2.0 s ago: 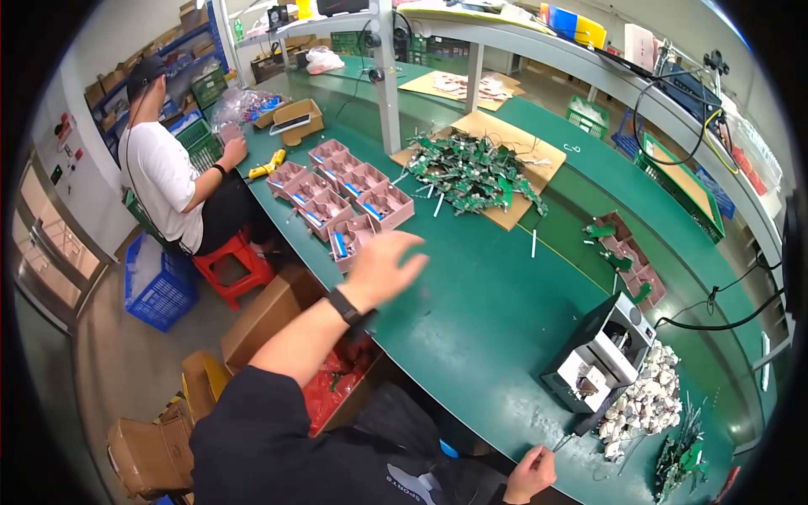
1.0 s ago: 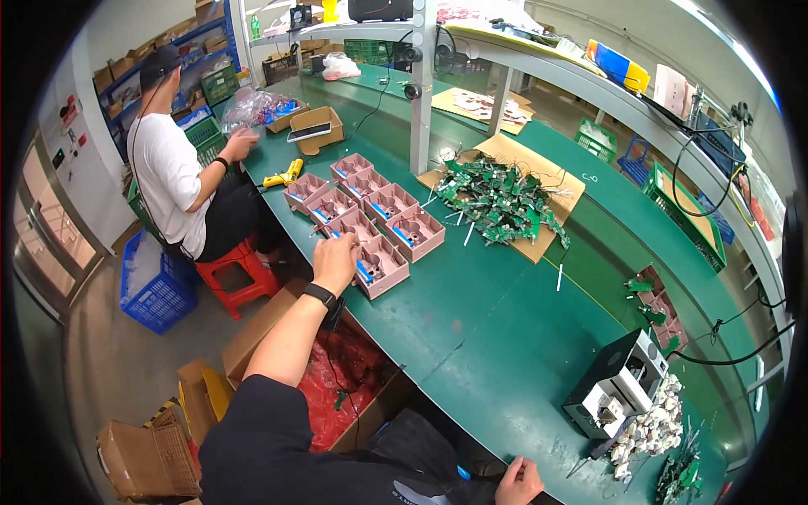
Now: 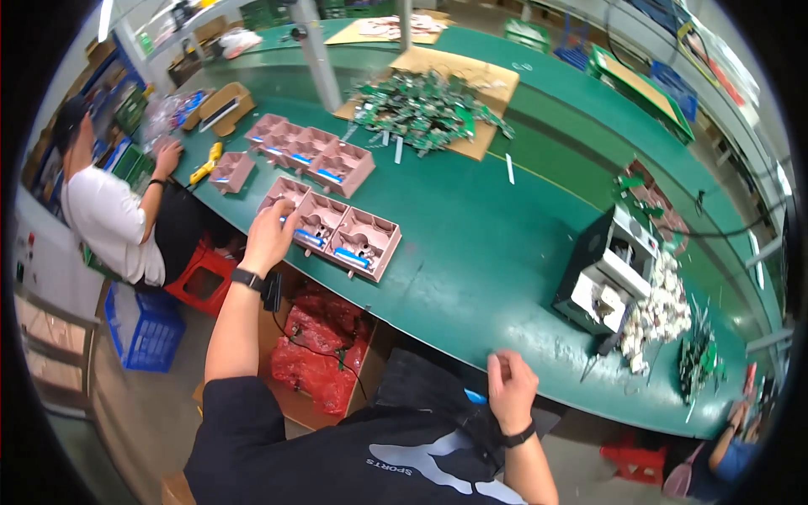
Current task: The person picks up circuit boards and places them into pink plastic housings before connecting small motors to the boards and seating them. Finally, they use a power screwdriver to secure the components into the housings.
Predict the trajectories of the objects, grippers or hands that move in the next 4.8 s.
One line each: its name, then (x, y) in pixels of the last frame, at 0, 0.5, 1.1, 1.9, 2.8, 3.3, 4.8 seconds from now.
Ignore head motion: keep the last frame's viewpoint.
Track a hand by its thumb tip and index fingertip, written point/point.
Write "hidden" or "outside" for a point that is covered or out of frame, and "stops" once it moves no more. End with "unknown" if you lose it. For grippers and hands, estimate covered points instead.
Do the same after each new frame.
pink plastic housing with blue battery: (365, 242) (498, 315) (543, 348) (549, 350) (558, 341) stops
pink plastic housing with blue battery: (319, 220) (446, 292) (503, 325) (505, 325) (513, 318) stops
pink plastic housing with blue battery: (284, 199) (386, 258) (442, 292) (452, 296) stops
left hand: (297, 216)/(290, 205) (398, 289)/(397, 273) (454, 344)/(464, 326) (421, 289)/(420, 269) (409, 286)/(414, 285) (403, 279)/(409, 278) (428, 168)/(434, 155)
right hand: (494, 357)/(499, 355) (514, 347)/(527, 330) (558, 363)/(566, 352) (573, 371)/(573, 363) (577, 360)/(579, 353) (578, 375)/(570, 373) (568, 378)/(564, 379)

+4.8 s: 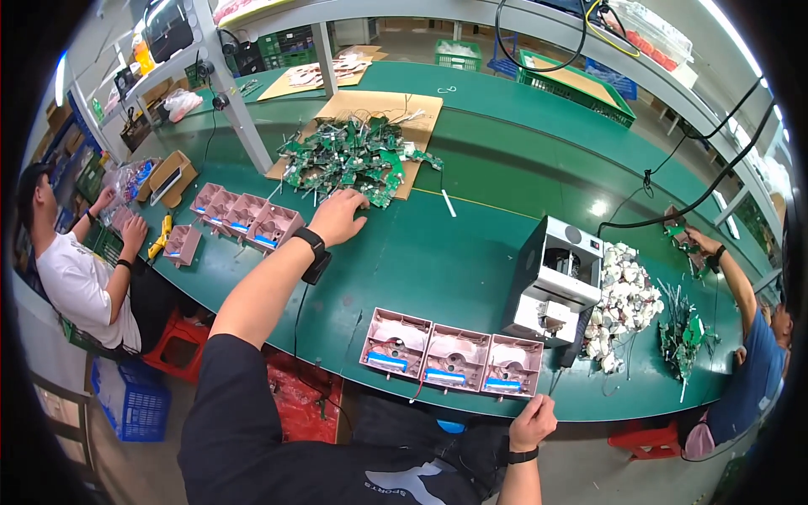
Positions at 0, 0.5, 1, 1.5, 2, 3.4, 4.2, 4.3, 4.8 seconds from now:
pink plastic housing with blue battery: (513, 367) (513, 367) (513, 367) (513, 367) (513, 367) (529, 374) (537, 391) (542, 393) (546, 394)
green circuit board with wire: (427, 159) (427, 159) (427, 159) (425, 166) (481, 210) (581, 461) (568, 453) (560, 452) (547, 455)
green circuit board with wire: hidden hidden (462, 250) (473, 296) stops
green circuit board with wire: hidden hidden (445, 250) (457, 291) stops
left hand: (359, 216)/(363, 203) (362, 167)/(366, 158) (443, 215)/(440, 211) (420, 168)/(425, 162) (468, 221)/(459, 231) (494, 392)/(543, 349) (495, 411)/(544, 382) (499, 419)/(537, 392) (491, 425)/(528, 408)
right hand: (538, 396)/(535, 397) (536, 397)/(534, 398) (534, 393)/(530, 395) (528, 399)/(526, 400) (529, 400)/(531, 398) (589, 454)/(572, 434) (557, 448)/(547, 425) (542, 449)/(536, 425) (511, 459)/(515, 436)

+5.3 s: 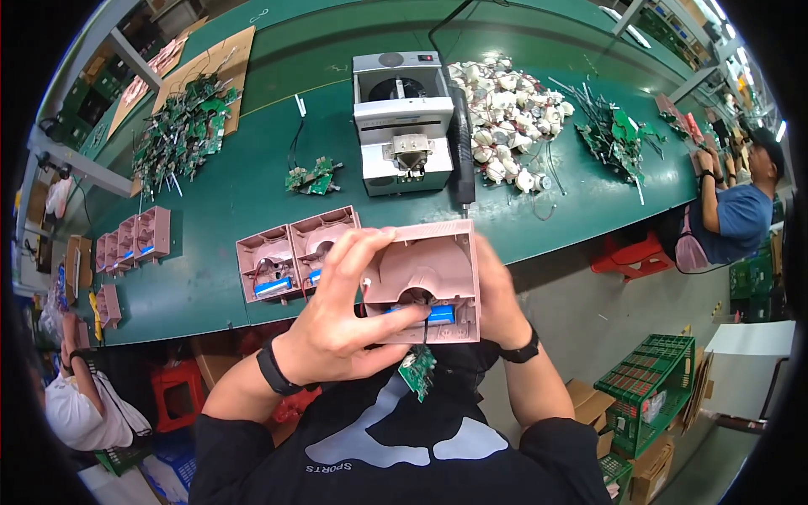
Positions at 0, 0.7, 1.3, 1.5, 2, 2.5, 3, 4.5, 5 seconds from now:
pink plastic housing with blue battery: (422, 283) (420, 228) stops
green circuit board with wire: (418, 371) (426, 288) (420, 283) stops
green circuit board with wire: (322, 175) (322, 175) (322, 175) (322, 175) (300, 139) (246, 174) (201, 160) (407, 307) (412, 320)
left hand: (394, 335)/(416, 308) (402, 271)/(411, 245) (400, 265)/(409, 233) (334, 220)/(339, 193) (269, 151)/(274, 138) (231, 196)/(229, 171) (190, 188)/(186, 171) (398, 334)/(375, 323) (404, 338)/(385, 323)
right hand: (456, 268)/(451, 242) (434, 280)/(432, 278) (471, 290)/(471, 288) (487, 298)/(487, 296) outside outside/(286, 493) (363, 377)/(343, 365) (409, 314)/(395, 296) (425, 313)/(412, 300)

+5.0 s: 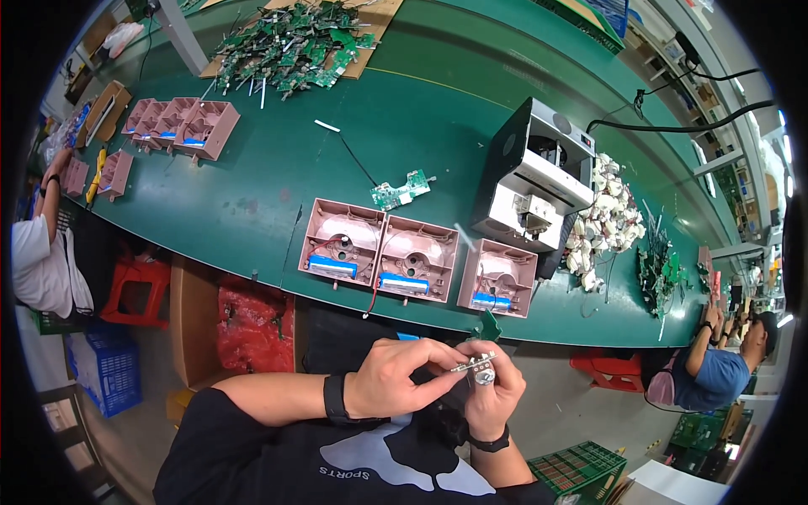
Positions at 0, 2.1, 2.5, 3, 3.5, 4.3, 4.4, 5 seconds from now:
pink plastic housing with blue battery: (415, 259) (436, 264) (441, 288) (446, 305) (439, 301) (409, 282) (416, 280) (436, 259)
green circuit board with wire: (473, 365) (403, 431) (409, 408) (409, 397) (429, 389) (409, 355) (412, 346) (427, 315)
left hand: (456, 377)/(449, 358) (402, 294)/(450, 242) (407, 330)/(457, 290) (407, 353)/(440, 326) (397, 349)/(434, 331) (381, 325)/(407, 304) (390, 325)/(415, 302) (412, 297)/(426, 276)
right hand: (477, 359)/(471, 343) (423, 418)/(421, 406) (426, 399)/(422, 386) (419, 394)/(415, 380) (412, 392)/(425, 373) (411, 354)/(409, 348) (415, 348)/(415, 344) (416, 339)/(424, 334)

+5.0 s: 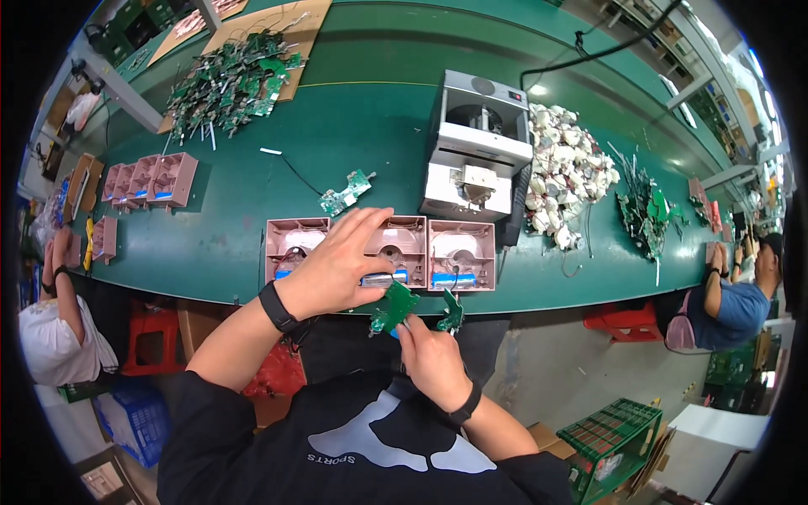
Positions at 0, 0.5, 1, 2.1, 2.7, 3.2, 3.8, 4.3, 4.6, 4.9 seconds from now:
pink plastic housing with blue battery: (295, 249) (295, 249) (295, 249) (305, 253) (298, 256) (294, 260) (234, 268) (250, 289) (293, 261) (314, 256)
green circuit board with wire: (346, 193) (356, 193) (359, 157) (444, 362) (414, 353) (339, 335) (294, 369) (291, 364) (307, 316) (322, 306)
left hand: (379, 292)/(387, 269) (363, 238)/(375, 186) (349, 183)/(359, 140) (300, 299)/(285, 207) (290, 297)/(257, 212) (302, 316)/(239, 221) (254, 333)/(157, 230) (258, 347)/(194, 229) (290, 305)/(258, 214) (302, 290)/(286, 220)
right hand: (395, 332)/(403, 326) (407, 381)/(419, 362) (405, 369)/(418, 338) (439, 364)/(418, 347) (408, 355)/(389, 344) (337, 332)/(330, 301) (337, 341)/(320, 312) (312, 344)/(297, 323) (334, 334)/(328, 318) (339, 333)/(341, 321)

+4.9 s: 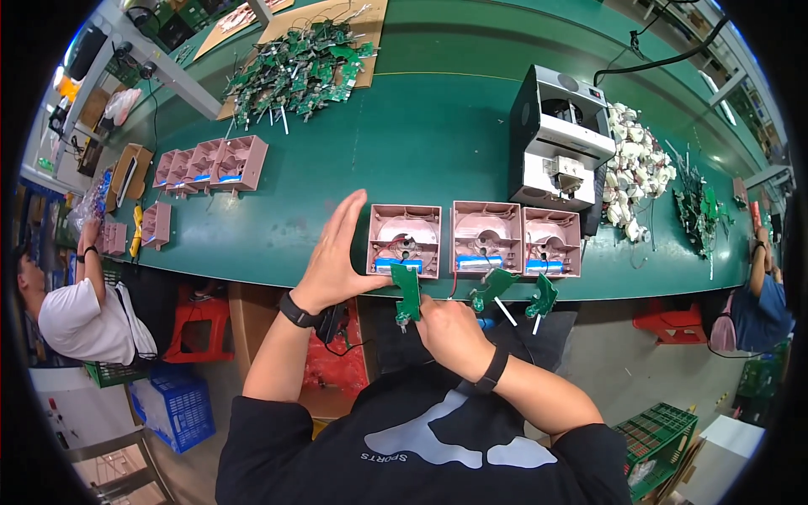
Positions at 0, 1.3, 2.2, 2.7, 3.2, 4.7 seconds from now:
pink plastic housing with blue battery: (404, 241) (423, 242) stops
green circuit board with wire: (407, 293) (427, 290) stops
black power screwdriver: (593, 202) (599, 192) (617, 192) (589, 201) (599, 199) (599, 199)
small white motor with wires: hidden hidden hidden hidden (622, 230) (647, 268)
left hand: (388, 277)/(376, 204) (396, 279)/(416, 262) (389, 281)/(406, 251) (365, 293)/(358, 262) (494, 372)/(511, 348) (648, 233)/(670, 260)
right hand: (422, 320)/(424, 308) (592, 191)/(605, 174) (610, 177)/(609, 170) (587, 207)/(595, 179) (614, 234)/(629, 212) (663, 273)/(662, 255)

